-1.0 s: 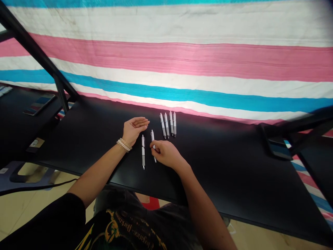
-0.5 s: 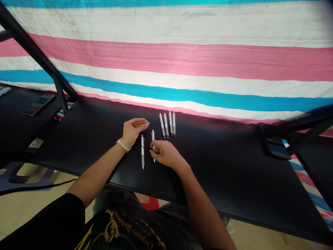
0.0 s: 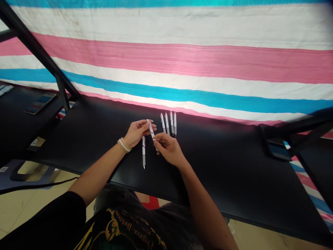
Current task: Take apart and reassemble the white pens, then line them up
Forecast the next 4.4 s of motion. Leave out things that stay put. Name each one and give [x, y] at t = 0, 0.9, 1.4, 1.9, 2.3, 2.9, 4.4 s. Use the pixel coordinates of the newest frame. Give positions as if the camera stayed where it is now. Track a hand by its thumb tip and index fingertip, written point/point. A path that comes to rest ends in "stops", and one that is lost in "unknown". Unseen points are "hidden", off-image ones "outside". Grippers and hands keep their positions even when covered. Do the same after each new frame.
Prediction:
white pen with grey grip: [153, 136] [151, 128] stops
left hand: [151, 122]/[153, 121] [144, 118]/[146, 119] [142, 117]/[144, 118] [143, 117]/[144, 118] [144, 118]/[145, 119] [140, 117]/[143, 118] [144, 119]/[145, 120]
right hand: [155, 141]/[153, 139] [158, 135]/[157, 132] [160, 134]/[158, 133] [161, 133]/[159, 129] [158, 136]/[156, 130] [161, 135]/[157, 132] [163, 134]/[165, 128]

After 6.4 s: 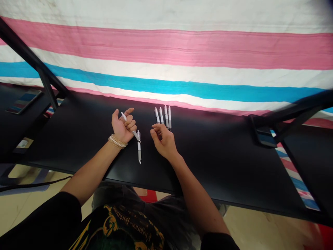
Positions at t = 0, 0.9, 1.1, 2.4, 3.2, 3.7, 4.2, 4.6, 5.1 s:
white pen with grey grip: [131, 127] [140, 124] [163, 117] stops
white pen with grey grip: [139, 147] [139, 147] [139, 147] [146, 135] [146, 123] stops
left hand: [120, 108]/[132, 110] [129, 108]/[142, 113] [142, 117]/[141, 110] [137, 117]/[133, 111] [139, 114]/[140, 114] [138, 113]/[139, 114] [138, 113]/[138, 114] [135, 111]/[136, 113] [132, 111]/[134, 112]
right hand: [152, 130]/[152, 127] [147, 138]/[142, 136] [163, 126]/[161, 123] [148, 144]/[146, 144] [154, 129]/[150, 128] [153, 130]/[152, 124] [152, 130]/[151, 127] [157, 128]/[152, 124] [157, 127]/[152, 124]

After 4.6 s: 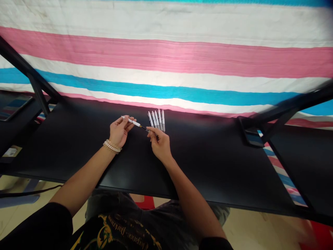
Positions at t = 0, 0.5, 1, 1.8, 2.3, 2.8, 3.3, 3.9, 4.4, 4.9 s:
white pen with grey grip: [139, 126] [139, 125] [141, 126] [141, 127] [140, 128] [140, 128] [137, 128] [129, 138] [128, 138] [130, 135]
right hand: [150, 132]/[146, 128] [151, 131]/[146, 128] [149, 133]/[146, 128] [149, 132]/[151, 125] [149, 132]/[152, 126] [148, 132]/[149, 129] [143, 136]/[143, 134] [143, 135]/[142, 134] [143, 135]/[142, 135] [139, 140]/[139, 137]

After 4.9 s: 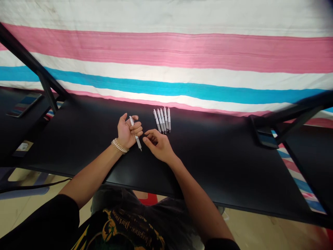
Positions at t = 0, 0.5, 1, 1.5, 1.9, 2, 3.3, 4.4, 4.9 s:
white pen with grey grip: [163, 121] [163, 121] [163, 121] [163, 121] [163, 121] [163, 121] [148, 145] [145, 152] [144, 151]
white pen with grey grip: [135, 133] [149, 123] [175, 121] [173, 120] [172, 120] [171, 120] [158, 144] [154, 152] [154, 151]
white pen with grey grip: [157, 122] [157, 122] [157, 122] [157, 122] [157, 122] [157, 122] [142, 145] [138, 154] [138, 153]
white pen with grey grip: [160, 121] [160, 121] [160, 121] [160, 121] [160, 121] [160, 121] [145, 145] [141, 152] [141, 152]
white pen with grey grip: [166, 119] [166, 119] [166, 119] [166, 119] [166, 119] [166, 119] [152, 143] [147, 151] [148, 151]
white pen with grey grip: [169, 119] [169, 119] [169, 119] [169, 119] [169, 119] [169, 119] [155, 144] [151, 151] [151, 151]
left hand: [129, 113]/[136, 120] [144, 118]/[147, 115] [149, 127]/[147, 122] [151, 128]/[149, 126] [152, 129]/[148, 128] [152, 129]/[148, 128] [147, 123]/[148, 121] [145, 122]/[152, 133] [145, 122]/[152, 133]
right hand: [144, 139]/[145, 135] [150, 134]/[150, 128] [176, 127]/[174, 125] [175, 125]/[173, 125] [174, 125]/[172, 124] [174, 124]/[171, 123] [143, 154]/[144, 140] [137, 161]/[143, 145] [137, 160]/[144, 146]

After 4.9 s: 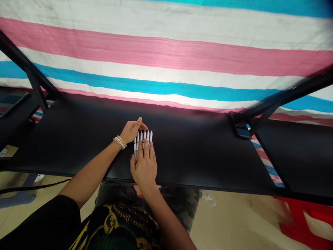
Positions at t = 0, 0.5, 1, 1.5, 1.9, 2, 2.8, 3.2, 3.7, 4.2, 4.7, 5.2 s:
white pen with grey grip: [150, 146] [151, 146] [151, 146] [150, 146] [151, 146] [153, 146] [145, 124] [143, 119] stops
left hand: [141, 118]/[147, 129] [142, 118]/[148, 129] [137, 114]/[147, 125] [128, 108]/[140, 119] [139, 117]/[138, 116] [139, 118]/[136, 116] [139, 114]/[141, 113] [134, 111]/[136, 110] stops
right hand: [135, 155]/[141, 141] [135, 154]/[140, 140] [134, 155]/[140, 140] [146, 153]/[150, 145] [154, 148]/[156, 143] [157, 147]/[157, 142] [148, 126]/[146, 124] [152, 122]/[148, 126] [149, 124]/[149, 119] [153, 122]/[150, 120] [153, 122]/[152, 117] [150, 126]/[150, 124]

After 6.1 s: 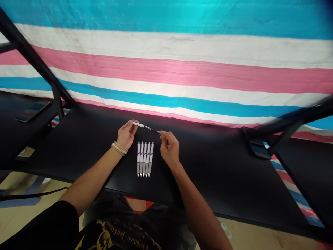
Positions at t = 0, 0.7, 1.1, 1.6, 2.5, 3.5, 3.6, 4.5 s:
white pen with grey grip: [147, 128] [149, 133] [149, 132] [147, 131] [146, 132] [130, 136] [129, 136] [139, 136]
left hand: [132, 121]/[134, 121] [140, 124]/[141, 125] [139, 124]/[140, 124] [138, 123]/[139, 123] [138, 123]/[139, 122] [121, 120]/[127, 124] [118, 119]/[127, 123] [123, 117]/[135, 122]
right hand: [164, 137]/[157, 133] [157, 138]/[156, 131] [155, 137]/[155, 133] [155, 137]/[155, 135] [155, 138]/[152, 141] [155, 137]/[152, 141] [155, 137]/[152, 141] [146, 146]/[147, 140]

